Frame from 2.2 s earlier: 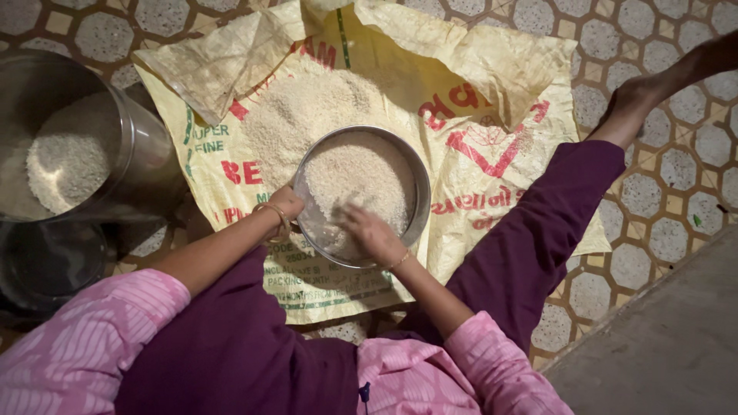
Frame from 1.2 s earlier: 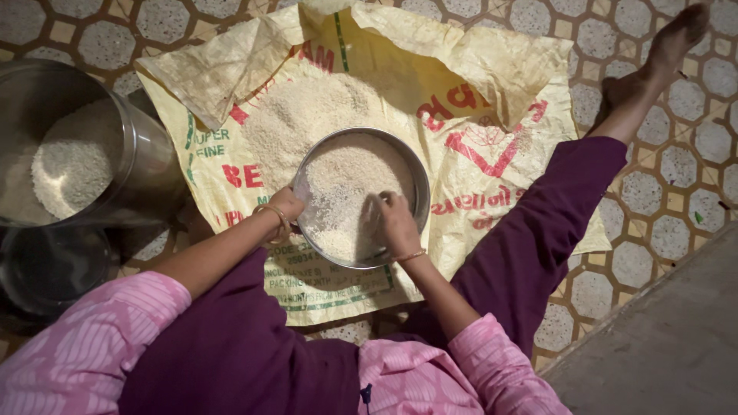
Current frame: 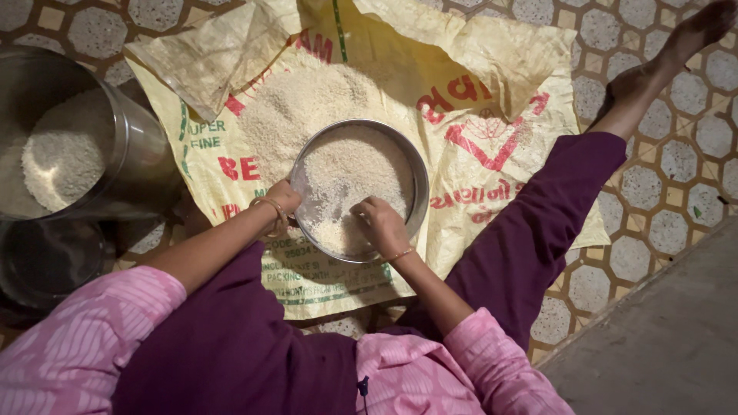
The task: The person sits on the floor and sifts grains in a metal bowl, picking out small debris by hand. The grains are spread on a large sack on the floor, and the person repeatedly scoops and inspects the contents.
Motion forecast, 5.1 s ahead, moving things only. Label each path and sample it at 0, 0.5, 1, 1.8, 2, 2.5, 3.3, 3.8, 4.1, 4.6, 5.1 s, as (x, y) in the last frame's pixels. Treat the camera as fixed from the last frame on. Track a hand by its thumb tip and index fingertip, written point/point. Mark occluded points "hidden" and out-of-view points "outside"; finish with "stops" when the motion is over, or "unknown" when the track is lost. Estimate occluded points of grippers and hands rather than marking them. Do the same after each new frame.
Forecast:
right hand: (359, 216)/(352, 212) (336, 214)/(337, 213) (356, 207)/(356, 203) (429, 162)/(428, 155) (367, 186)/(380, 158) (366, 193)/(355, 188) (387, 210)/(387, 195) (371, 206)/(361, 190) (322, 230)/(313, 216) (326, 202)/(304, 190) (329, 194)/(309, 180)

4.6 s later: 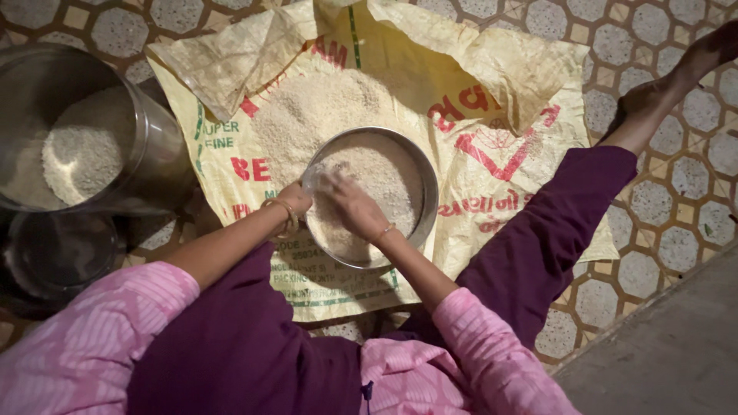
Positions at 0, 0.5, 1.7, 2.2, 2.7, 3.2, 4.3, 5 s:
round metal sieve bowl: (369, 198) (368, 201) (367, 201) (367, 197) (366, 197) (365, 198) (365, 197) (368, 224)
left hand: (309, 199)/(308, 192) (310, 203)/(310, 199) (309, 200)/(310, 196) (306, 198)/(306, 193) (306, 201)/(305, 198) (314, 200)/(305, 198) (307, 209)/(305, 199) (309, 220)/(306, 219)
right hand: (335, 205)/(314, 192) (338, 196)/(319, 183) (331, 204)/(315, 184) (328, 204)/(314, 186) (330, 184)/(309, 170) (326, 208)/(310, 202) (428, 177)/(432, 165) (417, 183)/(415, 167)

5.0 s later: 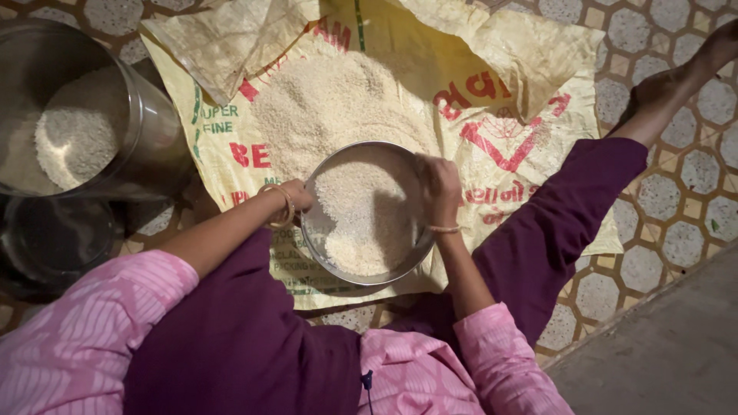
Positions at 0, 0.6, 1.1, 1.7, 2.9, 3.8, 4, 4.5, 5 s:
right hand: (421, 173)/(419, 157) (344, 218)/(334, 209) (327, 206)/(329, 206) (346, 210)/(350, 202) (355, 215)/(346, 206) (342, 235)/(339, 228) (388, 187)/(390, 179) (329, 249)/(331, 245) (379, 195)/(379, 187)

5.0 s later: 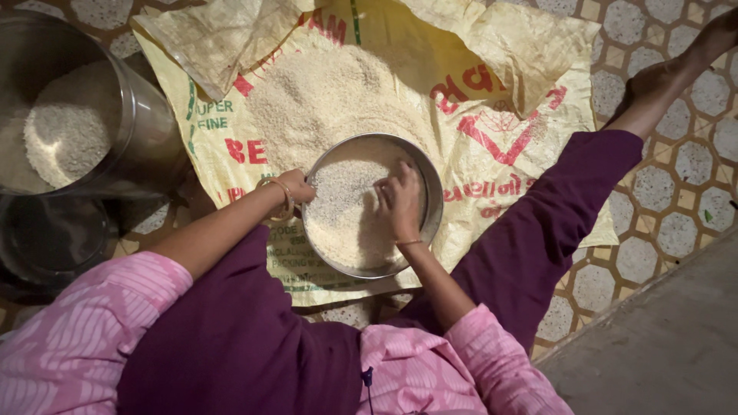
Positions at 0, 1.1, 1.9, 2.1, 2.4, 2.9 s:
right hand: (377, 188)/(378, 181) (329, 230)/(325, 219) (344, 212)/(341, 204) (370, 196)/(370, 191) (343, 217)/(339, 209) (344, 174)/(345, 156)

